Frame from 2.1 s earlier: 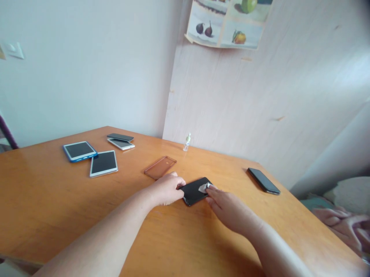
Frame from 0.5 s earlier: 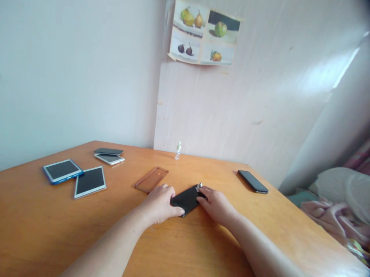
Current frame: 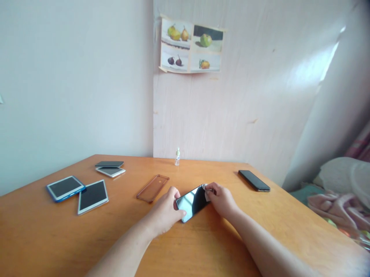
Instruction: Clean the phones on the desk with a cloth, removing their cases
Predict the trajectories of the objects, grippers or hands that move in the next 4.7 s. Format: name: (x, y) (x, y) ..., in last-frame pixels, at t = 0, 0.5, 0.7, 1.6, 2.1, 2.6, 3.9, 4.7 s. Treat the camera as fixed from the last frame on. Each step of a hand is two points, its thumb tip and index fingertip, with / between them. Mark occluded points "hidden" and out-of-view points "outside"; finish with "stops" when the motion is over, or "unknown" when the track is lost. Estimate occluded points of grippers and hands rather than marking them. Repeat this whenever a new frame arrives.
black smartphone: (193, 203) (197, 200) (196, 200) (206, 194) (196, 201) (197, 200) (195, 199) (191, 198)
small white cleaning cloth: (207, 193) (210, 186) (207, 189) (187, 202) (201, 194) (209, 186) (210, 191) (199, 186)
left hand: (182, 213)/(179, 202) (185, 207)/(185, 209) (186, 207)/(183, 212) (187, 206)/(185, 211) (188, 206)/(185, 212) (188, 206)/(183, 212) (188, 205)/(186, 206) (189, 203)/(186, 206)
right hand: (209, 192)/(205, 191) (215, 183)/(212, 181) (210, 185)/(206, 187) (193, 198)/(188, 198) (202, 190)/(197, 194) (210, 184)/(205, 186) (212, 192)/(213, 194) (201, 198)/(194, 198)

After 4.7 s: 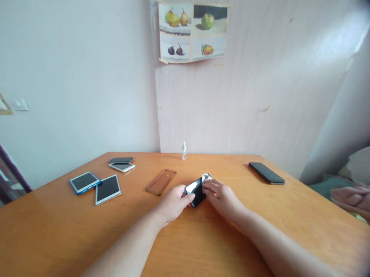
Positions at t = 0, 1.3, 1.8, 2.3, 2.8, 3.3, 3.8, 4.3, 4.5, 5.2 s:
black smartphone: (197, 191) (197, 192) (196, 191) (194, 188) (194, 187) (195, 186) (194, 183) (194, 184) (195, 185) (195, 188)
small white cleaning cloth: (206, 179) (204, 177) (204, 178) (201, 180) (200, 183) (205, 182) (199, 186) (193, 189) (192, 191) (204, 183)
left hand: (195, 195)/(193, 198) (195, 196)/(194, 198) (192, 196)/(194, 198) (191, 196)/(193, 197) (189, 195)/(190, 195) (191, 195)/(192, 188) (192, 203)/(186, 179) (189, 201)/(187, 190) (190, 201)/(186, 196) (191, 202)/(185, 183)
right hand: (207, 190)/(200, 190) (205, 190)/(200, 180) (204, 192)/(200, 180) (201, 197)/(197, 185) (201, 200)/(197, 188) (206, 197)/(200, 185) (201, 203)/(194, 191) (199, 207)/(189, 196) (199, 209)/(188, 197) (207, 196)/(200, 187)

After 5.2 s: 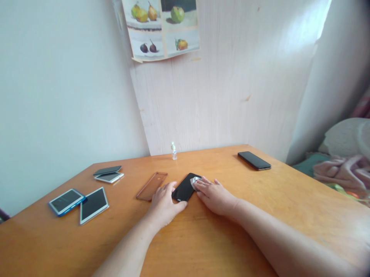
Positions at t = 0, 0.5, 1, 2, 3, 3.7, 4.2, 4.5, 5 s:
black smartphone: (187, 188) (188, 190) (190, 196) (191, 197) (197, 192) (189, 198) (191, 197) (196, 192) (196, 193)
small white cleaning cloth: (195, 182) (197, 184) (197, 185) (194, 182) (185, 196) (191, 184) (198, 181) (184, 197) (189, 200)
left hand: (183, 203)/(177, 184) (182, 205)/(180, 186) (186, 209)/(183, 187) (188, 211)/(177, 179) (188, 211)/(182, 184) (189, 210)/(177, 180) (188, 210)/(179, 181) (187, 207)/(182, 185) (183, 209)/(185, 195)
right hand: (199, 194)/(192, 186) (200, 196)/(194, 188) (196, 199)/(192, 190) (198, 192)/(192, 185) (192, 208)/(185, 197) (190, 195)/(189, 186) (195, 194)/(195, 186) (187, 215)/(183, 203) (192, 220)/(186, 210)

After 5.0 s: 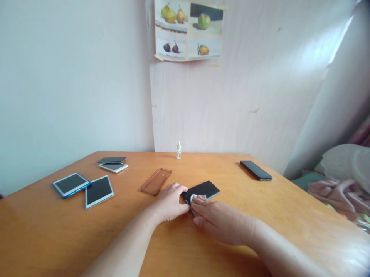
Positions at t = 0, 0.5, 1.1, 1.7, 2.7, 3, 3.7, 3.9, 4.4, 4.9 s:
black smartphone: (201, 193) (201, 193) (199, 193) (198, 193) (199, 193) (199, 193) (202, 190) (194, 196) stops
small white cleaning cloth: (196, 199) (195, 199) (203, 193) (212, 186) (212, 186) (211, 186) (189, 192) (194, 185) (202, 180) (201, 182)
left hand: (187, 206)/(189, 193) (184, 203)/(188, 193) (183, 201)/(189, 193) (185, 200)/(189, 193) (187, 198)/(190, 192) (194, 211)/(191, 192) (193, 207)/(187, 180) stops
right hand: (198, 217)/(191, 207) (199, 217)/(191, 210) (205, 203)/(200, 203) (212, 195)/(209, 194) (213, 197)/(210, 194) (210, 198)/(206, 195) (193, 205)/(186, 195) (196, 196)/(191, 189) (201, 190)/(199, 184) (201, 195)/(198, 187)

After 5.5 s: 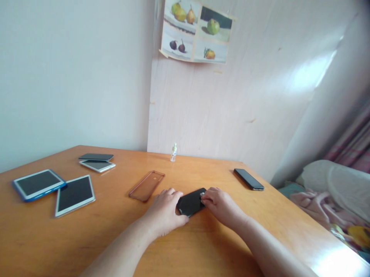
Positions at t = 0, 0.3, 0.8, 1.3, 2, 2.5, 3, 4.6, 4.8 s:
black smartphone: (192, 202) (194, 202) (196, 196) (197, 197) (195, 199) (192, 201) (210, 191) (199, 197) (198, 197)
small white cleaning cloth: (203, 196) (210, 194) (211, 189) (212, 185) (207, 192) (200, 196) (189, 202) (213, 187) (194, 198)
left hand: (185, 218)/(185, 202) (185, 217)/(186, 204) (186, 203)/(185, 204) (185, 201)/(182, 207) (188, 203)/(184, 210) (187, 203)/(185, 210) (188, 203)/(187, 209) (187, 202)/(185, 209) (187, 201)/(187, 208)
right hand: (205, 201)/(202, 204) (211, 194)/(210, 194) (212, 187)/(210, 190) (214, 182)/(212, 184) (207, 186)/(205, 191) (202, 189)/(199, 195) (194, 196)/(189, 201) (214, 181)/(211, 186) (199, 192)/(194, 194)

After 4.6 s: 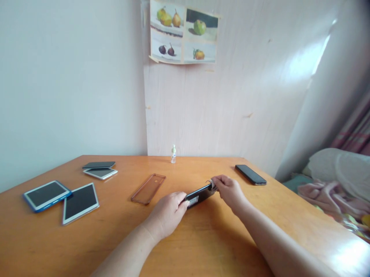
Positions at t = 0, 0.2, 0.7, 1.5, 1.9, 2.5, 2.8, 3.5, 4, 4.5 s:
black smartphone: (199, 196) (197, 196) (199, 196) (192, 201) stops
small white cleaning cloth: (213, 185) (194, 197) (216, 184) (205, 197) (205, 198) (198, 193) (192, 197) (201, 187) (201, 185) (202, 189)
left hand: (187, 202)/(185, 209) (187, 201)/(188, 208) (186, 200)/(183, 208) (179, 205)/(180, 205) (178, 206)/(180, 204) (190, 224)/(184, 197) (188, 222)/(184, 195) (188, 222)/(183, 189) stops
right hand: (214, 179)/(211, 184) (198, 191)/(194, 194) (217, 178)/(215, 182) (205, 192)/(206, 194) (206, 192)/(205, 194) (201, 202)/(195, 199) (198, 207)/(191, 198) (200, 197)/(197, 189) (199, 196)/(197, 188) (202, 203)/(198, 193)

